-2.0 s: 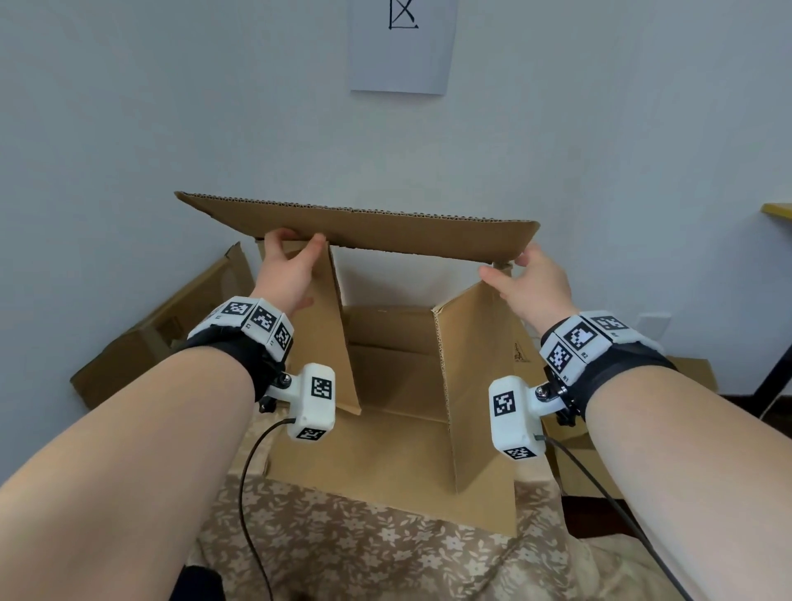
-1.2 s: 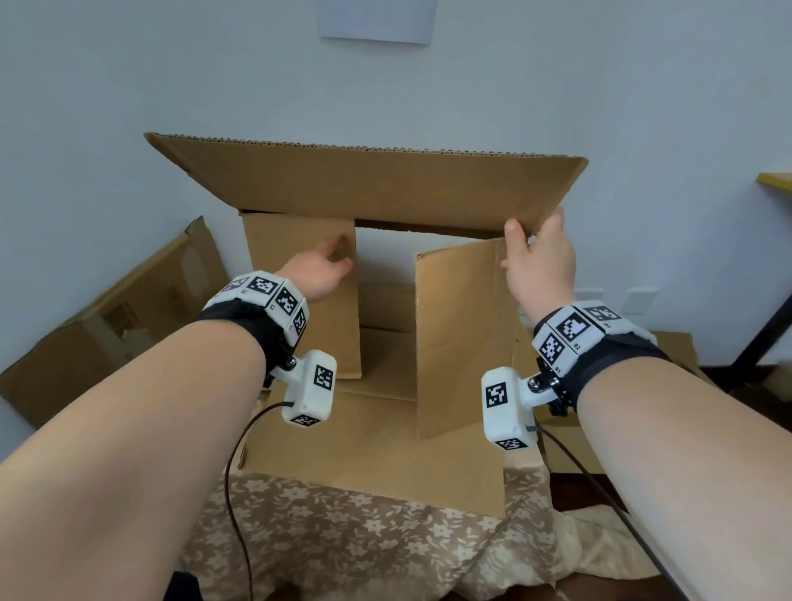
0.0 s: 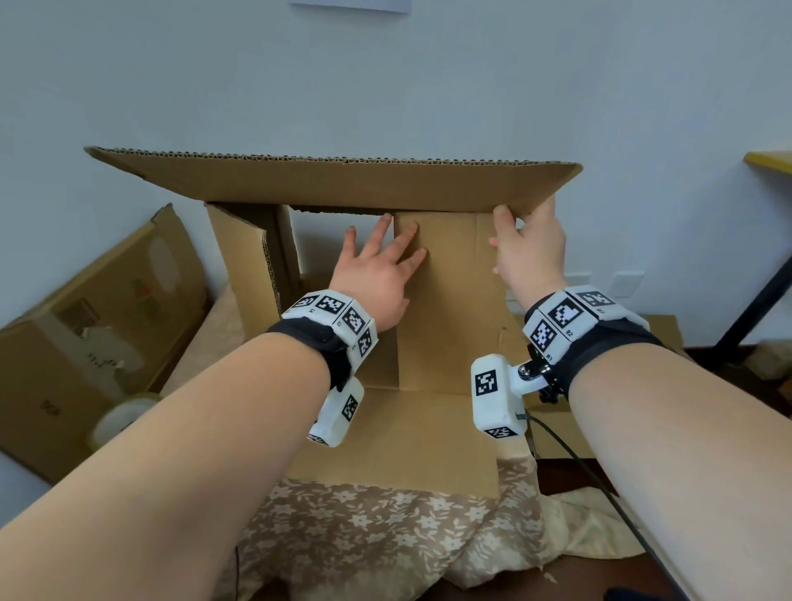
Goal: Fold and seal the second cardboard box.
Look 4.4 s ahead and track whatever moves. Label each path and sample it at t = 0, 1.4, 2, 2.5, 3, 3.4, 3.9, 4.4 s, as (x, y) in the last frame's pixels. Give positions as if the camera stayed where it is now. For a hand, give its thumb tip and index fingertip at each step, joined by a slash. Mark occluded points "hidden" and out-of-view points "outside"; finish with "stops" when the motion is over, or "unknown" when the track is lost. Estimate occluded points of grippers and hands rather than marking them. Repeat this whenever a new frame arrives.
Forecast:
brown SF Express cardboard box: (371, 316) (370, 315) (369, 321) (361, 339) (360, 341) (373, 346) (377, 343) (376, 333)
small blue cutter: hidden hidden hidden (507, 305) (505, 322) (553, 343) (553, 343) hidden
left hand: (409, 295)/(425, 244) (353, 287)/(348, 245) (337, 300)/(343, 248) (322, 294)/(317, 297) (255, 276)/(294, 249) (292, 312)/(327, 241) (315, 312)/(335, 241) (325, 311)/(348, 239)
right hand: (499, 207)/(511, 199) (511, 221)/(522, 216) (515, 228)/(518, 220) (509, 266)/(505, 249) (507, 288)/(503, 259) (609, 270)/(544, 285) (564, 299)/(528, 295) (429, 376)/(407, 320)

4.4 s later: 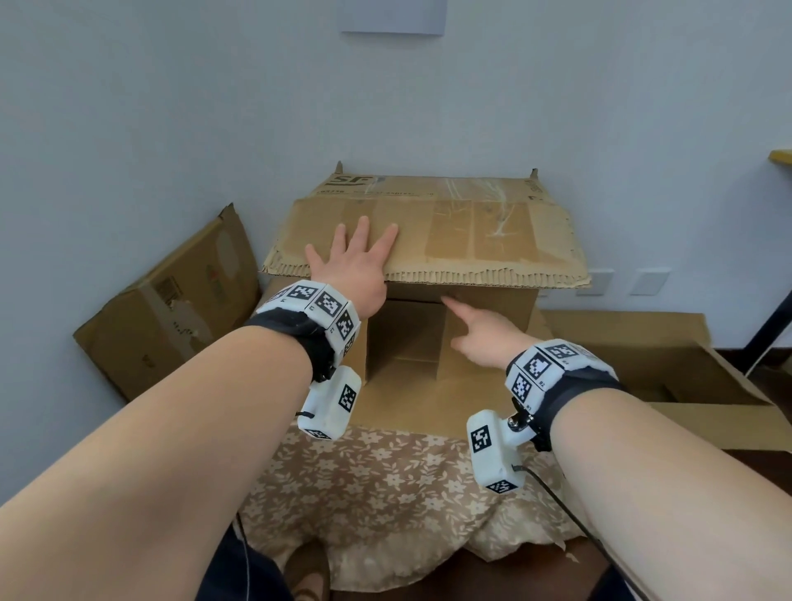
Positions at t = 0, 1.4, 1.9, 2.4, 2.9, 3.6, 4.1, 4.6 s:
brown SF Express cardboard box: (415, 301) (422, 273) (425, 269) (424, 272) (425, 260) stops
left hand: (373, 280)/(393, 221) (389, 295)/(398, 242) (413, 375)/(409, 315) (388, 401)/(415, 350) (382, 318)/(375, 242) (362, 283)/(302, 271) (315, 271)/(314, 281) (339, 278)/(336, 280)
right hand: (459, 339)/(440, 293) (470, 297)/(467, 270) (476, 320)/(471, 279) (475, 325)/(468, 281) (479, 328)/(493, 283) (513, 290)/(537, 286) (536, 283)/(529, 289) (480, 310)/(497, 309)

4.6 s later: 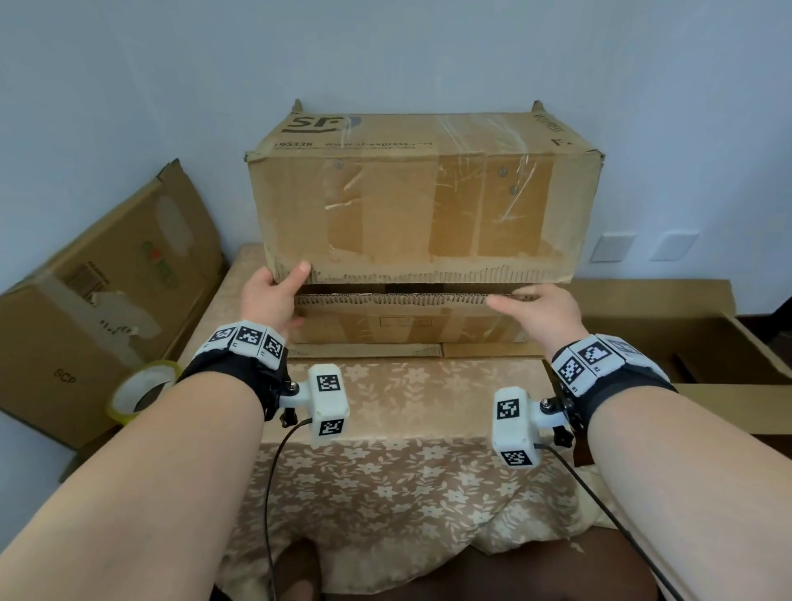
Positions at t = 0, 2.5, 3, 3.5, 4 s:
brown SF Express cardboard box: (418, 233) (451, 382) (426, 364) (415, 400) (530, 410)
left hand: (308, 261)/(304, 263) outside (192, 19)/(190, 43) (202, 210)/(163, 234) (317, 262)/(302, 267)
right hand: (489, 297)/(510, 294) outside (687, 69)/(757, 46) (696, 105)/(786, 69) (790, 267)/outside

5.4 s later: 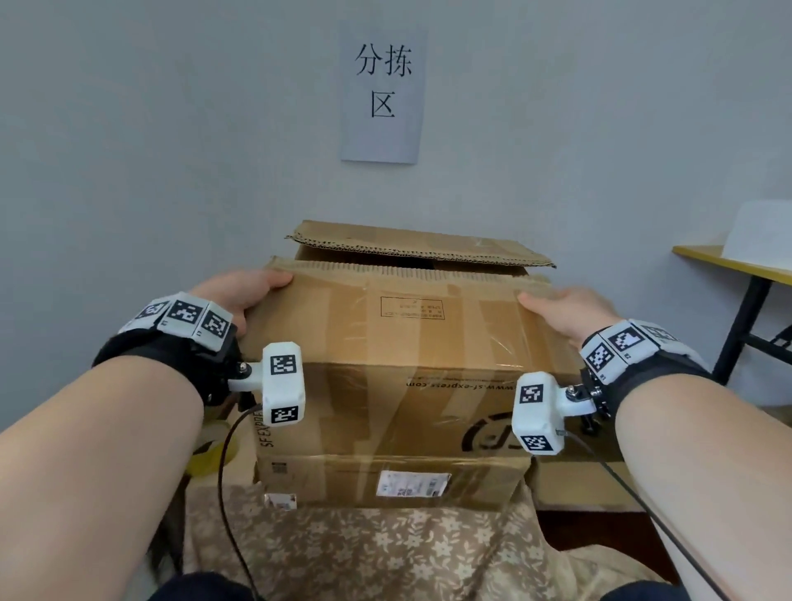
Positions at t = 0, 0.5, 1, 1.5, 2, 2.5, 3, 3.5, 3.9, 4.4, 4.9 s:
brown SF Express cardboard box: (402, 372) (429, 407) (425, 427) (429, 424) (424, 419) (421, 420) (428, 420) (430, 417) (433, 416) (427, 410) (418, 409)
left hand: (295, 281)/(293, 296) (325, 323)/(319, 337) (328, 376)/(318, 384) (339, 373)/(330, 341) (336, 384)/(360, 357) (349, 393)/(356, 366) (367, 448)/(367, 377) (373, 441)/(371, 377) (374, 437)/(371, 376) (367, 425)/(366, 369) (339, 385)/(340, 355)
right hand: (517, 292)/(546, 309) (531, 320)/(557, 335) (508, 372)/(538, 388) (521, 378)/(546, 378) (510, 372)/(480, 351) (476, 387)/(451, 363) (481, 395)/(454, 364) (481, 393)/(454, 366) (480, 394)/(454, 363) (399, 383)/(417, 351) (369, 373)/(386, 360)

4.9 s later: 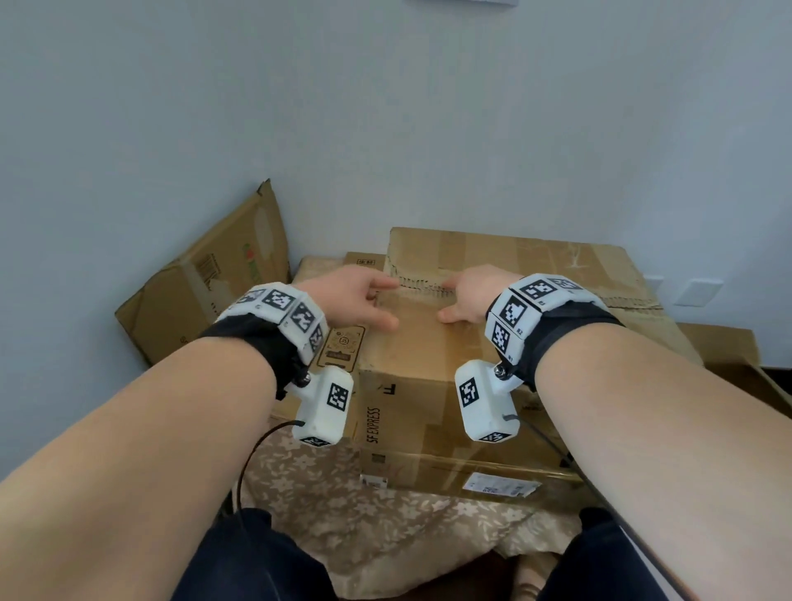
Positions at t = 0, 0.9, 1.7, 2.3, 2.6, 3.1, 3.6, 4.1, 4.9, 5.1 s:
yellow packing tape roll: hidden (258, 349) (434, 253) (461, 264) (468, 262) (461, 272) (453, 278) (450, 282) (446, 278) (446, 273)
small blue cutter: hidden hidden (515, 324) (523, 331) (528, 335) hidden hidden hidden hidden hidden
left hand: (401, 328)/(400, 284) (271, 365)/(272, 370) (402, 245)/(418, 225) (430, 246)/(427, 239) (445, 252)/(440, 234) (430, 262)/(437, 247) (421, 255)/(417, 256) (428, 275)/(412, 267) (415, 269)/(414, 260) (407, 258)/(412, 247)
right hand: (436, 311)/(455, 293) (449, 300)/(445, 296) (465, 292)/(479, 250) (470, 277)/(464, 284) (471, 268)/(463, 280) (456, 285)/(454, 297) (452, 302)/(457, 305) (445, 313)/(454, 310) (435, 309)/(456, 306) (434, 290)/(440, 291)

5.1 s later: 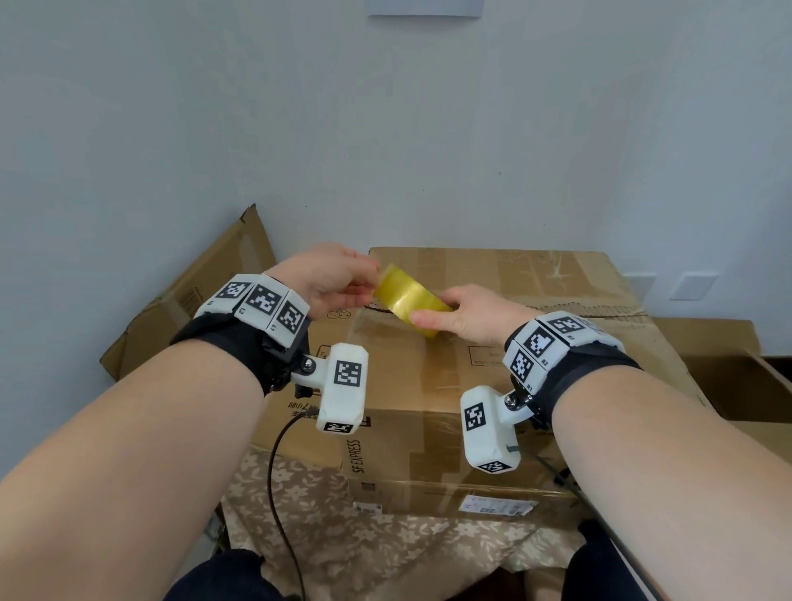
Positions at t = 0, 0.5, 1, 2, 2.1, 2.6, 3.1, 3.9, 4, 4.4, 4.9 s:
brown SF Express cardboard box: (497, 377) (497, 377) (495, 381) (456, 410) (450, 412) (456, 407) (454, 399) stops
yellow packing tape roll: (411, 300) (464, 275) (594, 278) (577, 291) (567, 296) (513, 308) (401, 282) (398, 289) (397, 290) (402, 295) (403, 304)
left hand: (377, 284)/(380, 272) (373, 343)/(381, 308) (404, 329)/(395, 322) (365, 342)/(344, 311) (357, 347)/(338, 316) (308, 378)/(334, 337) (303, 352)/(303, 332) (325, 338)/(316, 331) (324, 339)/(317, 327) (320, 337)/(331, 323) (322, 332)/(330, 323)
right hand: (406, 315)/(416, 312) (467, 253)/(473, 287) (574, 270)/(607, 302) (552, 281)/(586, 323) (536, 291)/(579, 328) (475, 313)/(528, 324) (400, 250)/(421, 288) (396, 251)/(416, 294) (395, 250)/(418, 294) (398, 247)/(415, 297) (399, 255)/(417, 305)

